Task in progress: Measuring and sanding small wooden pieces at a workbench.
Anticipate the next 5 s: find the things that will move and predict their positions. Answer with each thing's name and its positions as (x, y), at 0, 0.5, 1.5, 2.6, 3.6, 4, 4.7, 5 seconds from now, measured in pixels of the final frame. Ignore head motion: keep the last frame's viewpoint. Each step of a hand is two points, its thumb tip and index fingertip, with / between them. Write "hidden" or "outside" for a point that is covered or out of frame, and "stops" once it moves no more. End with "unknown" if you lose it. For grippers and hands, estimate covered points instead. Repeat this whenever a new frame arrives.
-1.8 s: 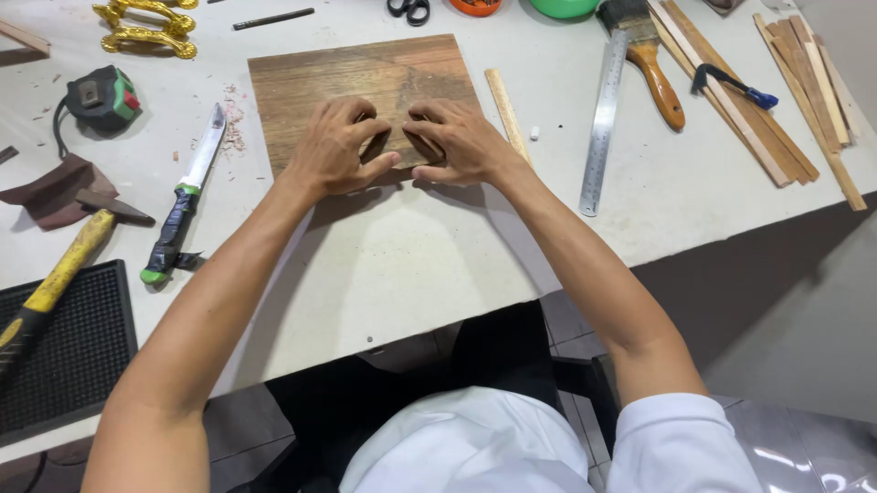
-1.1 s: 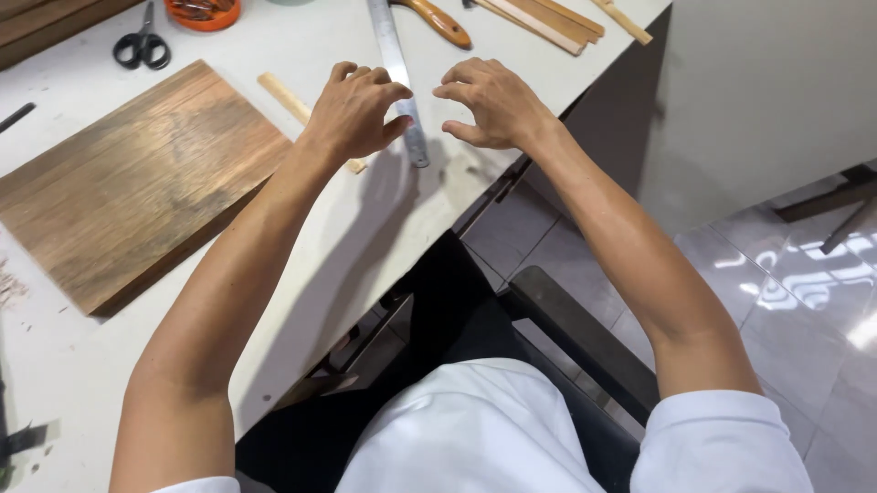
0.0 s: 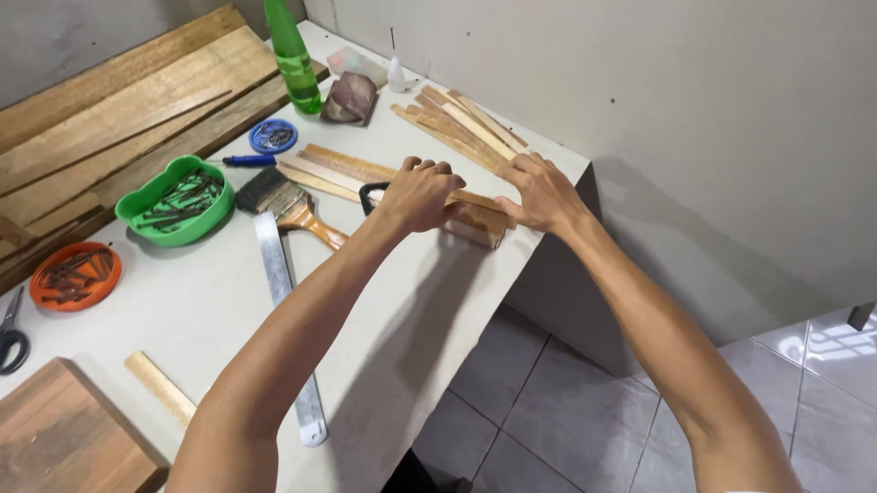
short flat wooden strip: hidden hidden (474, 158) (191, 329) outside outside outside outside
left hand: (461, 209)/(459, 187) (470, 167)/(474, 144) (464, 155)/(460, 148) (149, 386)/(135, 378) outside outside outside outside
right hand: (498, 201)/(501, 174) (493, 173)/(492, 152) (494, 163)/(493, 160) (205, 349)/(192, 335) outside outside outside outside

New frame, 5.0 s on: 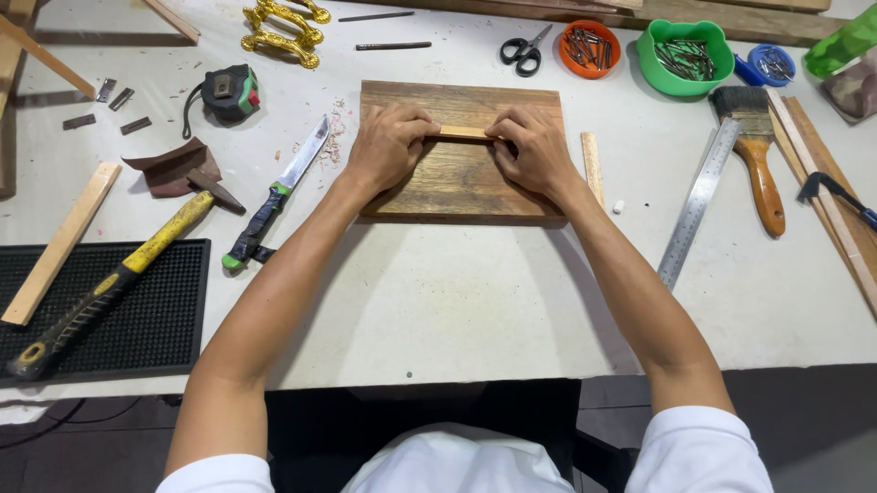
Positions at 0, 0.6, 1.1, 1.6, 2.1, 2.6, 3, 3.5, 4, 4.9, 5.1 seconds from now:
short flat wooden strip: (463, 133) (459, 161) (449, 159) (444, 158) (418, 153) (446, 169) stops
black and green tape measure: (230, 92) (230, 92) (230, 92) (230, 92) (230, 92) (230, 92) (230, 92) (223, 81) (226, 78) (440, 145) (467, 152)
left hand: (425, 138)/(436, 134) (421, 168)/(427, 164) (403, 165)/(402, 167) (402, 166)/(399, 163) (396, 183)/(382, 161) (271, 184)/(251, 169) (224, 125)/(190, 83) (234, 112)/(202, 64) (236, 111)/(201, 57) (465, 178)/(446, 139) (492, 178)/(475, 145)
right hand: (494, 144)/(493, 136) (502, 174)/(494, 165) (492, 168)/(496, 166) (492, 167)/(492, 166) (458, 166)/(464, 164) (308, 158)/(297, 131) (255, 113)/(242, 72) (247, 98)/(224, 48) (252, 100)/(226, 36) (463, 152)/(456, 132) (487, 159)/(480, 141)

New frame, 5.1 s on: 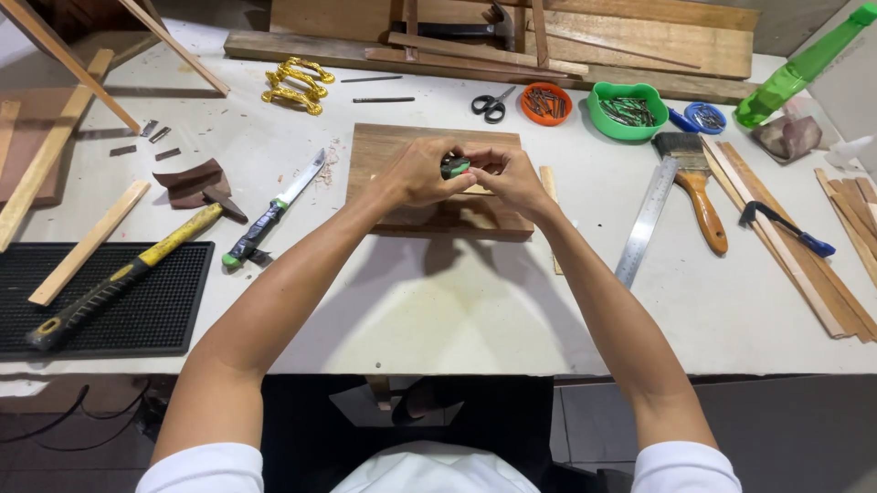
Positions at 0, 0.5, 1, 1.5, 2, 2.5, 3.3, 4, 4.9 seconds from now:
black and green tape measure: (454, 166) (468, 171) (477, 169) (447, 168) (448, 167) (447, 166) (382, 164) (353, 165) (355, 168)
left hand: (472, 179)/(459, 157) (488, 183)/(478, 165) (499, 179)/(493, 171) (455, 179)/(457, 177) (455, 175)/(453, 174) (454, 179)/(450, 175) (389, 169)/(390, 171) (372, 173)/(373, 171) (381, 162)/(366, 165)
right hand: (470, 170)/(465, 158) (482, 179)/(482, 168) (493, 178)/(495, 168) (500, 181)/(503, 182) (465, 176)/(468, 170) (464, 182)/(470, 177) (446, 177)/(452, 177) (401, 179)/(407, 177) (406, 176)/(408, 173)

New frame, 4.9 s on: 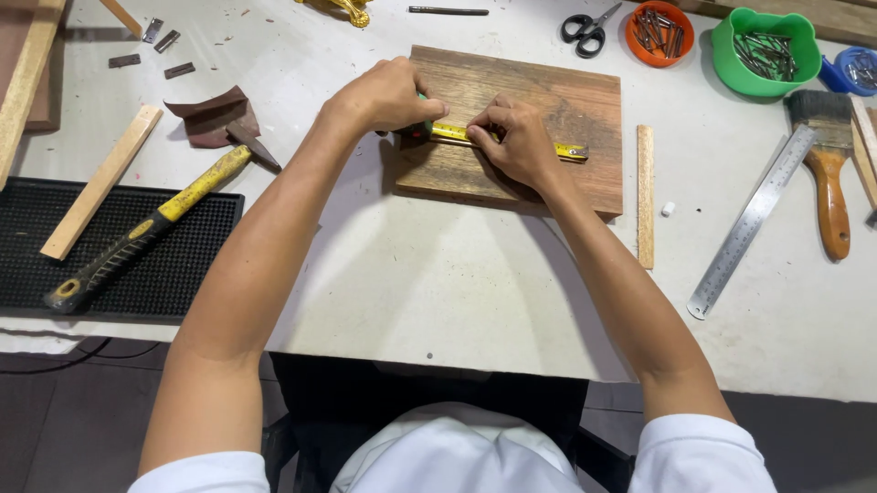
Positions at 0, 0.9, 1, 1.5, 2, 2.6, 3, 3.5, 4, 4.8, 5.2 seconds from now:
black and green tape measure: (411, 125) (416, 132) (412, 129) (417, 115) (425, 101) (425, 99) (401, 88) stops
small white chalk piece: (667, 208) (667, 208) (667, 208) (667, 208) (667, 208) (667, 208) (667, 208) (656, 208) (646, 209) (552, 132) (529, 127)
left hand: (442, 113)/(421, 113) (445, 133)/(422, 105) (437, 141)/(421, 112) (432, 112)/(419, 109) (450, 113)/(440, 101) (446, 119)/(423, 95) (483, 110)/(476, 96) (615, 183)/(612, 166) (625, 199)/(619, 183) (544, 133)/(537, 120) (498, 123)/(491, 118)
right hand: (469, 133)/(472, 129) (463, 139)/(468, 124) (464, 141)/(468, 124) (476, 129)/(477, 113) (486, 115)/(484, 104) (479, 120)/(488, 99) (516, 128)/(523, 101) (655, 184)/(661, 167) (633, 212)/(646, 202) (547, 130)/(552, 131) (510, 128)/(497, 115)

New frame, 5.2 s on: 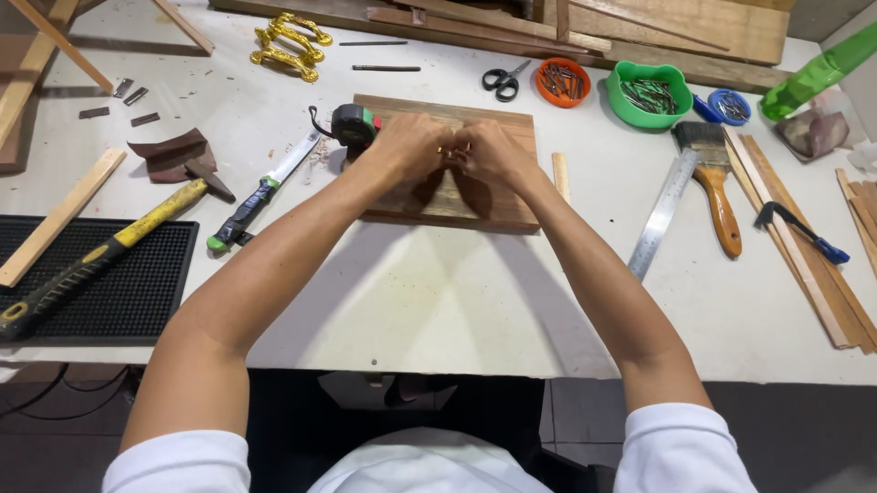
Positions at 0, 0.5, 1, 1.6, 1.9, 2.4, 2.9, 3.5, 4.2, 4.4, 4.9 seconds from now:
black and green tape measure: (355, 126) (355, 126) (355, 126) (355, 126) (355, 126) (355, 126) (355, 126) (355, 126) (362, 120) (368, 115) (371, 113)
small white chalk piece: (471, 152) (450, 151) (445, 147) (438, 142) (455, 137) (579, 181) (585, 201) stops
left hand: (446, 154)/(440, 150) (447, 146)/(438, 149) (448, 140)/(432, 154) (434, 144)/(421, 146) (455, 136)/(441, 136) (572, 183)/(570, 177) (577, 209)/(570, 195) (478, 169)/(490, 148) (380, 135)/(376, 117) stops
right hand: (457, 158)/(445, 147) (460, 152)/(461, 147) (462, 152)/(465, 151) (461, 146)/(460, 142) (457, 153)/(456, 147) (579, 185)/(583, 185) (592, 208)/(590, 202) (494, 162)/(490, 151) (424, 138)/(427, 129) (423, 137)/(426, 131) (428, 130)/(434, 129)

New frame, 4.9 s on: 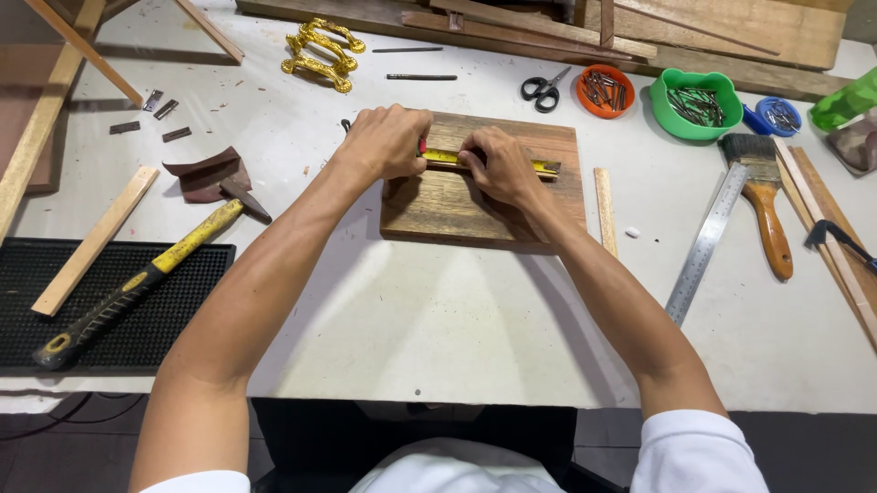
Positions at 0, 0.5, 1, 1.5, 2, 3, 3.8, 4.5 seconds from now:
black and green tape measure: (404, 145) (403, 143) (411, 126) (381, 129) (278, 148) (299, 120) (297, 128) (279, 139)
left hand: (414, 167)/(411, 150) (422, 144)/(414, 146) (431, 142)/(439, 125) (392, 140)/(403, 126) (305, 151)/(311, 132) (328, 144)/(303, 104) (323, 147)/(302, 112) (456, 176)/(453, 153)
right hand: (461, 158)/(467, 156) (460, 149)/(468, 148) (477, 132)/(486, 130) (499, 147)/(524, 157) (398, 132)/(430, 141) (328, 120)/(316, 103) (326, 124)/(309, 101) (491, 173)/(486, 149)

